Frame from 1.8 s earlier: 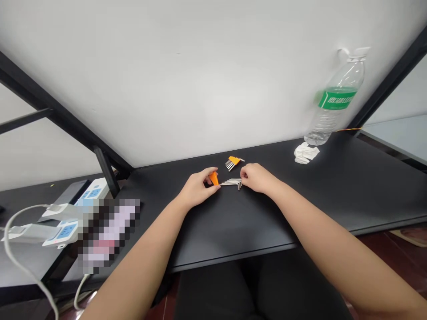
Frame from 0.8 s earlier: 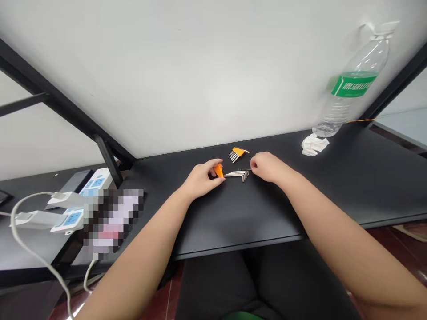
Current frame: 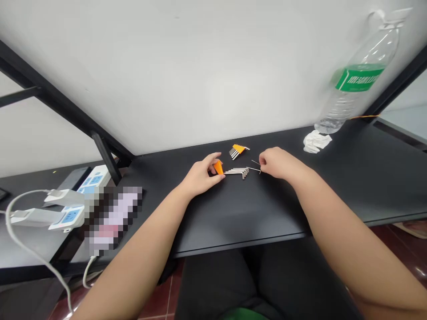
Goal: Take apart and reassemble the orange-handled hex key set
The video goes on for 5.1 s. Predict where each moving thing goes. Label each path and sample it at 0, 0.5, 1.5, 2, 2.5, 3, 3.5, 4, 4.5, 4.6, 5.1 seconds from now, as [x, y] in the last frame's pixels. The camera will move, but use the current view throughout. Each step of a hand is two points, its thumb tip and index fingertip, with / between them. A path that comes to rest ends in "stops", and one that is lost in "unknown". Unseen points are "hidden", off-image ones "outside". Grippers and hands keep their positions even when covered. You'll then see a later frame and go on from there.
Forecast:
orange hex key holder: [218, 167] [218, 170] [215, 166] [217, 168] [218, 172] [219, 174] [218, 171] [217, 168] [220, 173] [220, 176] [222, 178]
long silver hex key: hidden hidden [226, 170] [228, 162] [228, 164] [229, 166] [220, 163] hidden hidden hidden hidden
left hand: [223, 177]/[222, 155] [221, 177]/[223, 157] [217, 175]/[220, 160] [221, 177]/[221, 159] [221, 181]/[225, 164] [223, 184]/[226, 167] [223, 180]/[223, 157] [219, 175]/[223, 160] [223, 183]/[227, 163] [224, 185]/[229, 166] [225, 186]/[231, 167]
right hand: [265, 169]/[264, 171] [252, 166]/[248, 170] [236, 169]/[234, 174] [238, 161]/[236, 166] [240, 161]/[234, 166] [241, 162]/[235, 167] [235, 172]/[231, 170] [241, 173]/[238, 176] [238, 167]/[234, 171] [238, 169]/[234, 172] [240, 172]/[239, 173]

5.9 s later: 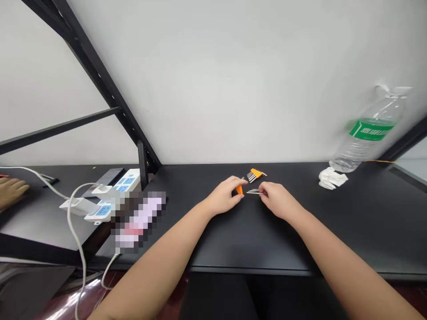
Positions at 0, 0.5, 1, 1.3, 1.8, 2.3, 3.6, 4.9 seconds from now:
right hand: [263, 194]/[261, 196] [260, 190]/[251, 192] [259, 192]/[255, 193] [263, 192]/[260, 194] [263, 197]/[263, 199] [256, 190]/[252, 193] [255, 194]/[249, 196] [266, 193]/[265, 198]

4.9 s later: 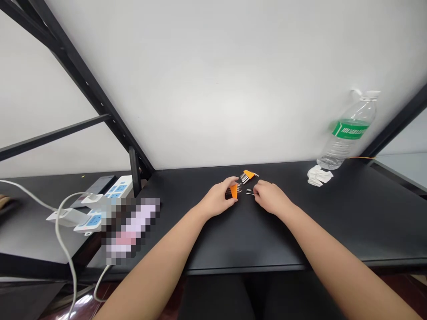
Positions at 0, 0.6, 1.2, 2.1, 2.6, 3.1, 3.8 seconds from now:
left hand: [236, 200]/[239, 179] [237, 199]/[238, 177] [240, 201]/[242, 178] [237, 198]/[241, 179] [235, 195]/[240, 190] [235, 197]/[240, 179] [237, 198]/[240, 179]
right hand: [258, 193]/[258, 198] [250, 194]/[247, 198] [246, 193]/[243, 194] [252, 191]/[254, 195] [258, 189]/[257, 194] [252, 199]/[252, 201] unknown

